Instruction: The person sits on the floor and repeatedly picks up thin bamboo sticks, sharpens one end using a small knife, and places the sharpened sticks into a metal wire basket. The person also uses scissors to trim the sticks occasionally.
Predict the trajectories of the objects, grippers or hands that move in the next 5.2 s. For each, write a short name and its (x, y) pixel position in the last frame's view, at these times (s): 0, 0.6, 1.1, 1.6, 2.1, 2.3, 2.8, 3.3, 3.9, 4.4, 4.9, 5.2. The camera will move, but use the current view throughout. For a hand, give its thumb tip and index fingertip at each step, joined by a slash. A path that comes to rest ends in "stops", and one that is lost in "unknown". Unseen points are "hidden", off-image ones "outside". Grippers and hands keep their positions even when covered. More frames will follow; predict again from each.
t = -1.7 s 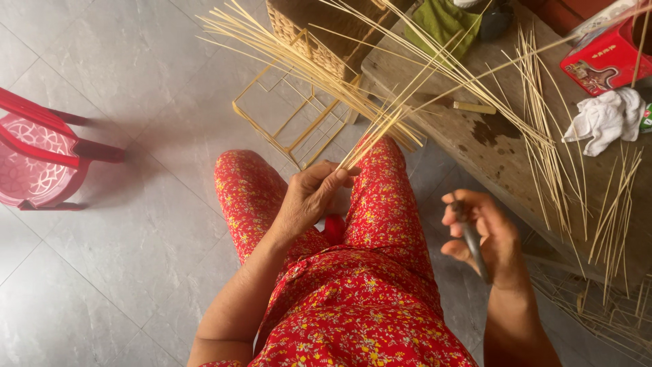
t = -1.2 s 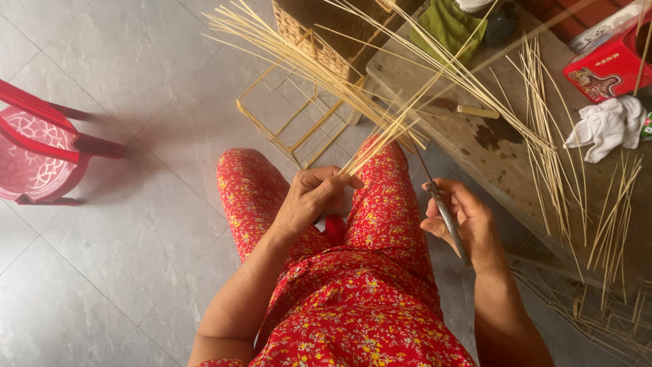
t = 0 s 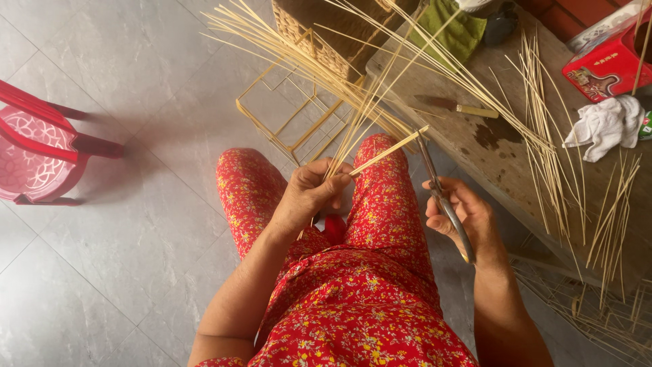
metal scissors: (438, 192) (423, 197) (426, 192) (418, 189) (428, 185) (428, 186) (442, 181) (434, 189) (430, 186) (478, 167) (534, 118) (563, 94)
small bunch of thin bamboo sticks: (354, 135) (351, 135) (336, 130) (343, 128) (356, 135) (357, 135) (358, 136) (359, 137) (361, 140) (361, 145) (381, 158) (392, 166)
left hand: (345, 177)/(351, 177) (349, 175)/(349, 173) (340, 167)/(341, 168) (346, 171)/(347, 169) (350, 174)/(350, 176) (350, 176)/(352, 178) (352, 177)/(352, 181) (355, 177)/(353, 179) (348, 169)/(351, 179) (346, 172)/(352, 165) (352, 182)/(359, 170) (357, 186)/(363, 174)
right hand: (427, 221)/(429, 185) (413, 223)/(417, 188) (413, 220)/(418, 184) (406, 212)/(410, 181) (414, 212)/(421, 177) (415, 213)/(423, 179) (424, 207)/(432, 175) (419, 217)/(429, 182) (417, 215)/(425, 181) (460, 177)/(469, 159) (508, 146)/(526, 107) (530, 122)/(551, 83)

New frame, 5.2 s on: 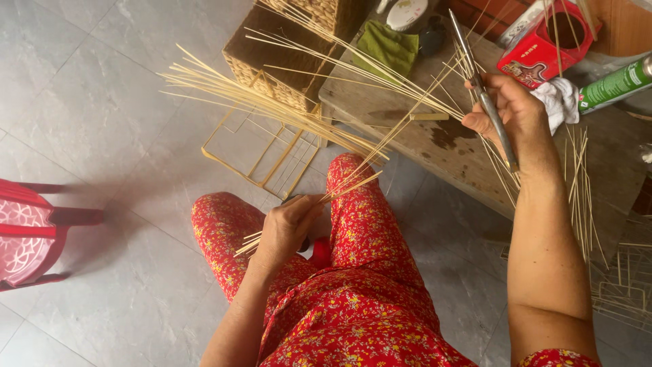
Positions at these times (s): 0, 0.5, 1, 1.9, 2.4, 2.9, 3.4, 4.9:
metal scissors: (481, 92) (507, 96) (508, 103) (450, 148) (449, 148) (462, 155) stops
small knife with pale wooden handle: (411, 116) (411, 116) (411, 116) (411, 116) (411, 116) (403, 109) (409, 106) (425, 184)
small bunch of thin bamboo sticks: (348, 183) (351, 186) (320, 166) (234, 145) (238, 143) (237, 145) (251, 144) (251, 144)
left hand: (320, 208)/(324, 196) (318, 211)/(322, 202) (305, 195)/(308, 190) (236, 135)/(236, 130) (238, 137)/(239, 132) (247, 143)/(246, 143) (242, 145)/(245, 149) (355, 217)/(347, 193)
right hand: (461, 121)/(471, 83) (504, 112)/(493, 85) (489, 119)/(493, 108) (454, 171)/(465, 144) (454, 161)/(459, 146) (410, 115)/(404, 107) (412, 107)/(411, 106) (380, 186)/(383, 183)

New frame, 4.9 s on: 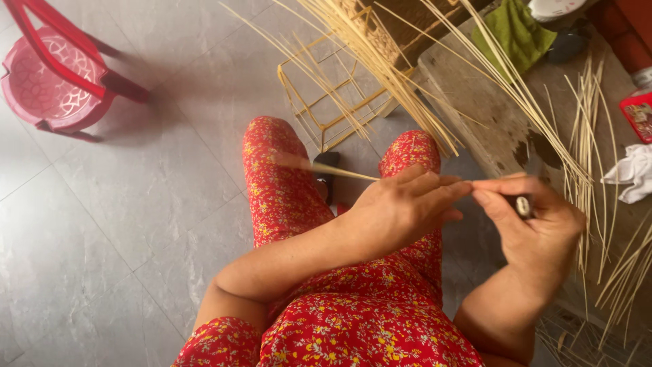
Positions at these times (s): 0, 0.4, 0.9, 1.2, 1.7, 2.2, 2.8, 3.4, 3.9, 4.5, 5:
small knife with pale wooden handle: (523, 204) (484, 187) (451, 189) (434, 171) (456, 184) (474, 203) (630, 322) (556, 227) (458, 195) (448, 200) (519, 173)
thin bamboo stick: (362, 176) (450, 183) (396, 152) (369, 136) (349, 122) (444, 157) (591, 299) hidden hidden hidden hidden
thin bamboo stick: hidden hidden hidden hidden hidden hidden hidden hidden (260, 54) (265, 66) (434, 152)
left hand: (456, 210)/(466, 183) (443, 190)/(464, 170) (414, 161)/(415, 137) (322, 88)/(308, 67) (278, 66)/(264, 53) (315, 70)/(303, 48) (336, 99)/(331, 85) (316, 106)/(316, 102) (313, 94)/(314, 102) (300, 88)/(304, 91) (387, 146)/(399, 155)
right hand: (483, 188)/(490, 186) (502, 186)/(485, 181) (461, 209)/(445, 165) (400, 179)/(401, 179) (430, 191)/(426, 187) (459, 200)/(454, 195) (624, 309)/(630, 307) (547, 224)/(550, 218) (435, 198)/(436, 190) (424, 193)/(421, 184) (479, 151)/(472, 152)

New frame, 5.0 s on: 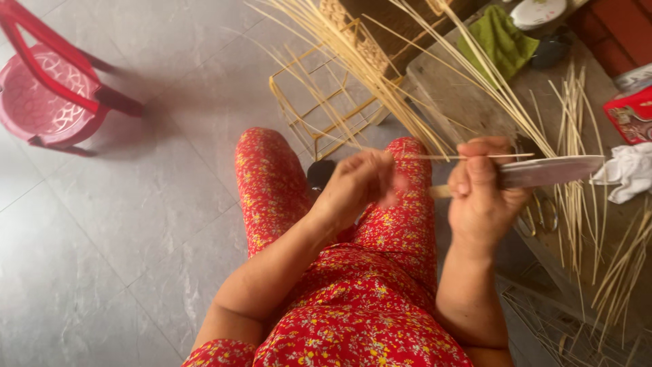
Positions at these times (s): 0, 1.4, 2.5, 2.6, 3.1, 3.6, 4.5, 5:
small knife with pale wooden handle: (514, 176) (441, 212) (434, 210) (434, 210) (434, 205) (425, 203) (393, 224) (398, 234)
thin bamboo stick: (433, 157) hidden hidden hidden hidden (419, 157) (381, 123) (333, 105)
left hand: (386, 151)/(398, 159) (421, 192)/(434, 150) (402, 177)/(428, 150) (405, 175)/(429, 148) (411, 177)/(430, 149) (410, 170)/(414, 154) (396, 79)/(391, 79) unknown
right hand: (477, 156)/(470, 157) (456, 208)/(449, 157) (447, 199)/(442, 155) (447, 198)/(443, 156) (449, 189)/(440, 153) (437, 176)/(425, 150) (373, 180)/(367, 173) (378, 203)/(369, 193)

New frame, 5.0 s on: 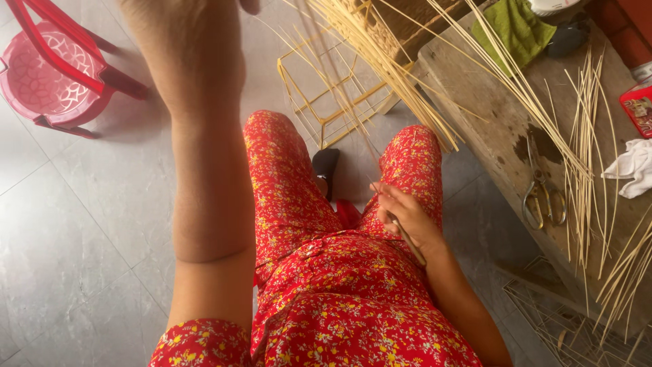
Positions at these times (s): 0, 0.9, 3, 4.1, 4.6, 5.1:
small knife with pale wooden handle: (401, 230) (510, 231) (608, 306) (446, 221) (426, 204) (346, 105)
small bunch of thin bamboo sticks: (326, 82) (326, 82) (326, 82) (326, 82) (326, 82) (313, 98)
thin bamboo stick: (341, 97) (461, 182) hidden hidden hidden hidden
right hand: (383, 199)/(374, 188) (503, 232)/(498, 230) (617, 254)/(607, 246) (433, 207)/(427, 199) (411, 192)/(404, 183) (343, 109)/(344, 101)

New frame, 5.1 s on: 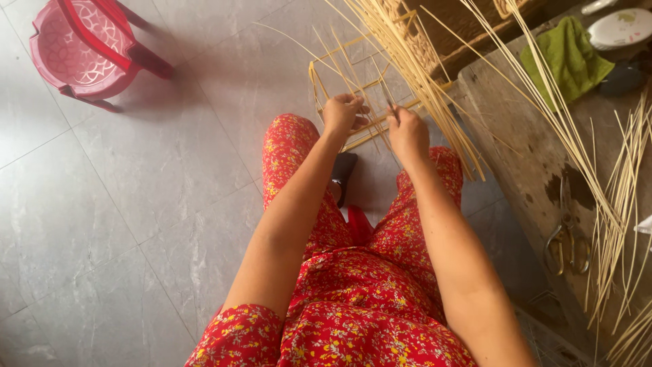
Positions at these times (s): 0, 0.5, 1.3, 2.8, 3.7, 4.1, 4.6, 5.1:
small knife with pale wooden handle: (393, 112) (400, 113) (515, 183) (487, 183) (456, 192) (452, 194) (447, 198) (446, 194)
small bunch of thin bamboo sticks: (360, 100) (360, 103) (351, 95) (371, 100) (398, 143) (403, 142) (408, 143) (401, 138)
thin bamboo stick: (309, 51) (335, 66) (533, 101) hidden hidden hidden hidden hidden
thin bamboo stick: hidden hidden hidden (368, 73) (411, 96) (487, 112) (472, 115) (468, 112)
left hand: (360, 98)/(361, 100) (360, 99)/(361, 102) (366, 100)/(366, 99) (382, 102)/(384, 106) (416, 144)/(418, 149) (422, 151)/(426, 148) (426, 154)/(429, 152) (415, 144)/(418, 141)
right hand: (390, 115)/(391, 107) (390, 112)/(395, 112) (497, 170)/(489, 168) (468, 178)/(465, 169) (436, 183)/(429, 178) (435, 181)/(429, 185) (431, 188)/(422, 188) (424, 182)/(418, 182)

